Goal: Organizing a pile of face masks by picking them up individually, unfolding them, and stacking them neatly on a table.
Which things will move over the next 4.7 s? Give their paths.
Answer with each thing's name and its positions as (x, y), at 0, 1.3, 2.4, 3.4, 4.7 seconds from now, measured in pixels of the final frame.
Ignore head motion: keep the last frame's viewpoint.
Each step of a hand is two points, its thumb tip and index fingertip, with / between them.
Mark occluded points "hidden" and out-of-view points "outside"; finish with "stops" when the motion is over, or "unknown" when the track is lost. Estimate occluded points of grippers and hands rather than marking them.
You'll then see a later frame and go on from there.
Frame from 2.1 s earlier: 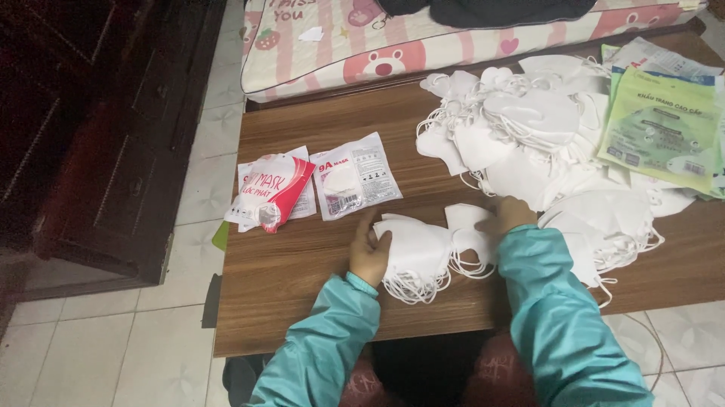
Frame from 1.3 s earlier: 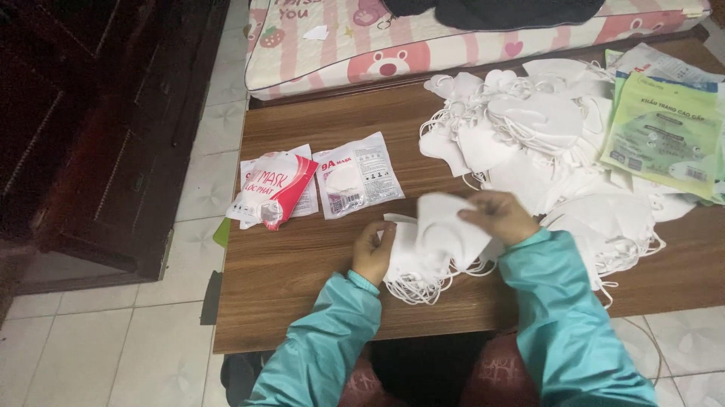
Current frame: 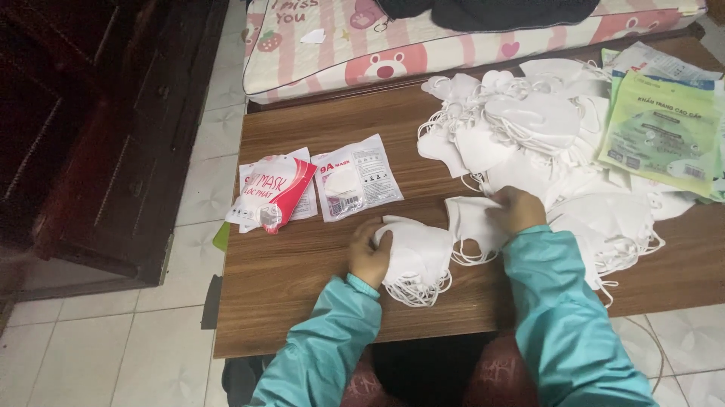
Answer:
stack of white face masks: (415, 253) (419, 255) (416, 251) (424, 260) (486, 274)
white face mask: (476, 218) (426, 241) (418, 243) hidden hidden
white face mask: hidden (481, 208) (468, 213) (448, 204) (474, 245)
left hand: (388, 232)/(387, 227) (391, 226)/(397, 225) (392, 229)/(378, 207) (398, 234)/(398, 232) (451, 236)/(445, 226)
right hand: (491, 213)/(495, 200) (435, 231)/(435, 222) (475, 225)/(488, 201) (461, 216)/(466, 195) (604, 230)/(608, 225)

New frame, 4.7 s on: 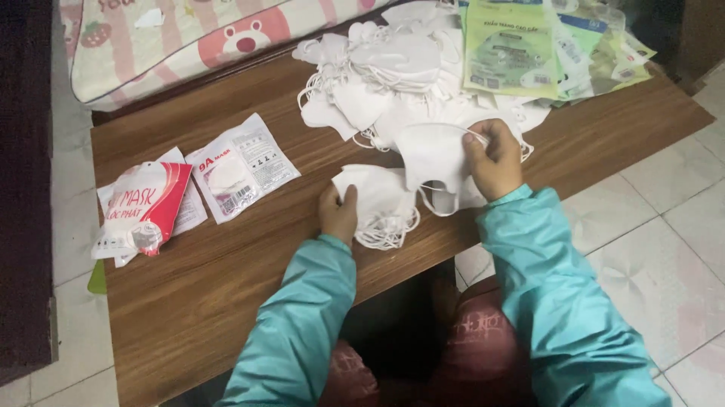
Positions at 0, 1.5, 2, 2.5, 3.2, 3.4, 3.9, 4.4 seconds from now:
stack of white face masks: (378, 199) (427, 155) (406, 153) (397, 183) stops
stack of white face masks: (433, 153) (317, 199) (320, 197) (310, 195) (306, 201) (323, 203) (322, 198) (335, 207)
white face mask: hidden hidden hidden (372, 160) (371, 168) (367, 170) (371, 173) (344, 204)
left hand: (355, 188)/(348, 181) (293, 208)/(270, 170) (296, 200)/(294, 180) (287, 197)/(284, 178) (283, 199)/(281, 182) (299, 199)/(295, 183) (309, 193)/(306, 184) (317, 195)/(314, 188)
right hand: (469, 139)/(471, 134) (391, 197)/(385, 164) (376, 163)/(376, 158) (380, 163)/(373, 155) (386, 165)/(375, 148) (378, 168)/(374, 152) (367, 161)/(369, 145) (349, 178)/(342, 153)

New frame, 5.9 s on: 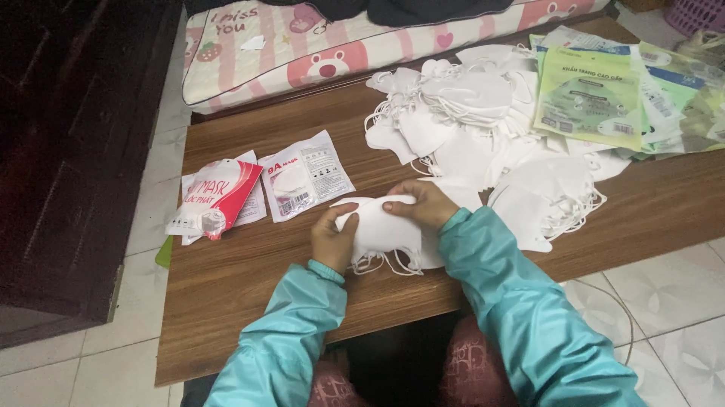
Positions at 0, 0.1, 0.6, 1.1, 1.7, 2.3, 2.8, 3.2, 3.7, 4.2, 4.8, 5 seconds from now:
stack of white face masks: (368, 227) (364, 225) (358, 209) (350, 210) (380, 236) (368, 230) (357, 225) (371, 233) stops
white face mask: (389, 223) (384, 218) (362, 206) (352, 206) hidden hidden hidden hidden hidden hidden hidden hidden
white face mask: hidden hidden (410, 235) (425, 216) (387, 234) (371, 228) (359, 222) hidden hidden hidden hidden hidden
white face mask: hidden hidden hidden hidden hidden (435, 205) (420, 201) (380, 228) (374, 227) stops
left hand: (357, 219)/(356, 208) (350, 218)/(351, 206) (327, 210)/(326, 198) (322, 207)/(325, 197) (368, 227)/(364, 199) (348, 220)/(352, 208) (340, 214)/(342, 205) (356, 219)/(353, 208) (348, 219)/(348, 206) stops
right hand: (385, 209)/(387, 199) (394, 205)/(398, 187) (415, 223)/(414, 205) (423, 204)/(424, 190) (397, 209)/(396, 198) (446, 204)/(454, 184) (437, 180)/(438, 171) (389, 207)/(390, 197) (443, 208)/(451, 186) (449, 203)/(454, 186) (451, 205)/(456, 190) (457, 192)/(459, 181)

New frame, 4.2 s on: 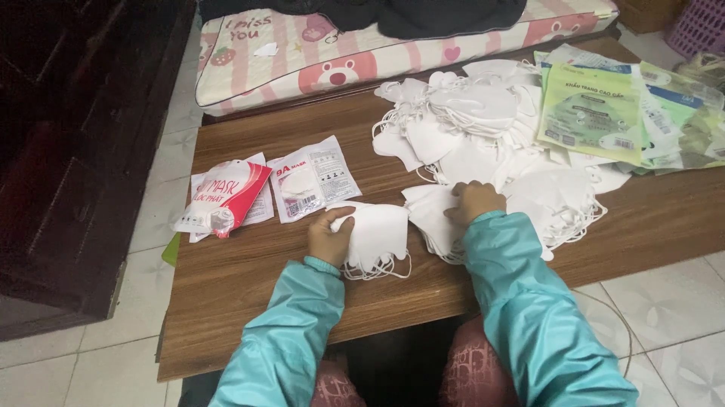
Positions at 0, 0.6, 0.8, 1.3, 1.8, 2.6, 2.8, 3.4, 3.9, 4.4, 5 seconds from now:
stack of white face masks: (374, 234) (374, 235) (373, 235) (367, 238) (377, 237) (378, 237) (377, 237) (378, 237) (378, 237) (386, 244) (367, 245)
white face mask: (437, 210) (438, 211) (438, 209) (410, 215) (381, 234) (381, 234) (380, 233) (381, 235) (381, 234) hidden hidden
white face mask: hidden hidden hidden hidden (432, 208) (440, 210) (440, 210) (441, 211) (442, 210) (392, 238) hidden
left hand: (351, 221)/(352, 209) (352, 222)/(353, 210) (351, 222)/(352, 210) (351, 221)/(352, 210) (357, 223)/(355, 211) (357, 225)/(356, 212) (356, 225)/(355, 212) (356, 225)/(355, 213) (356, 226)/(355, 213) (372, 219)/(364, 212) (349, 227)/(342, 217)
right hand: (452, 210)/(457, 193) (453, 211)/(459, 197) (460, 199)/(462, 188) (417, 202)/(421, 193) (434, 202)/(440, 185) (459, 203)/(458, 190) (461, 197)/(459, 188) (454, 212)/(455, 196) (455, 208)/(458, 202) (397, 233)/(401, 222) (382, 258)/(370, 218)

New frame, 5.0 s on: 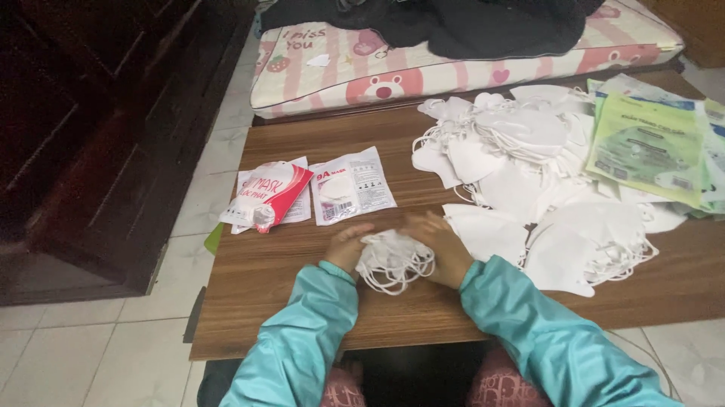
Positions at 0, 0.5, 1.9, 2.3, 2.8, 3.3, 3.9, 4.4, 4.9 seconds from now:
stack of white face masks: (393, 256) (391, 255) (408, 272) (393, 236) (388, 230) (391, 233) stops
left hand: (377, 236)/(371, 225) (384, 281)/(372, 226) (409, 263)/(405, 246) (375, 214)/(378, 221) (365, 212)/(373, 214) (366, 212)/(373, 213) (369, 214)/(374, 217) stops
right hand: (407, 270)/(399, 229) (396, 266)/(398, 247) (413, 269)/(408, 262) (426, 225)/(413, 215) (420, 231)/(421, 194) (420, 227)/(412, 223) (427, 220)/(415, 214) (425, 221)/(416, 214) (416, 231)/(418, 192)

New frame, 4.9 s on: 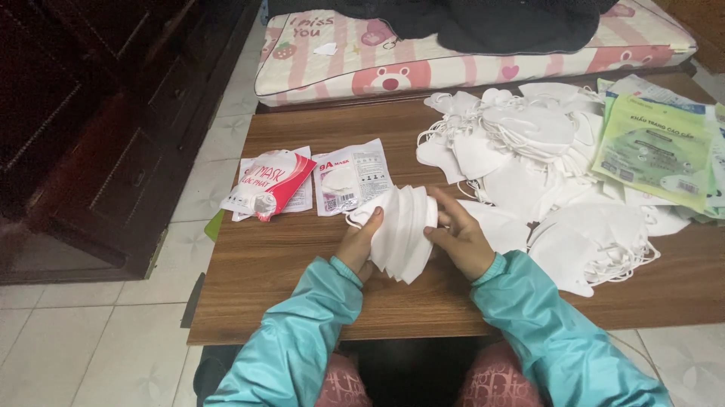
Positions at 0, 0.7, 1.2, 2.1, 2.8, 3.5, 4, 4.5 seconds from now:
stack of white face masks: (401, 232) (403, 235) (405, 235) (407, 239) (409, 246) (404, 231) stops
white face mask: hidden hidden hidden hidden (477, 225) (464, 200) (411, 225) (407, 227)
left hand: (380, 207)/(387, 212) (382, 211)/(387, 216) (383, 210)/(387, 215) (407, 225)/(391, 223) (402, 238)/(391, 230) (393, 227)/(383, 223) (387, 215)/(391, 217) (399, 231)/(387, 220)
right hand: (426, 227)/(429, 187) (434, 220)/(423, 205) (427, 224)/(429, 190) (421, 228)/(422, 197) (481, 236)/(493, 204) (488, 197)/(490, 190) (435, 222)/(436, 217) (471, 230)/(473, 202)

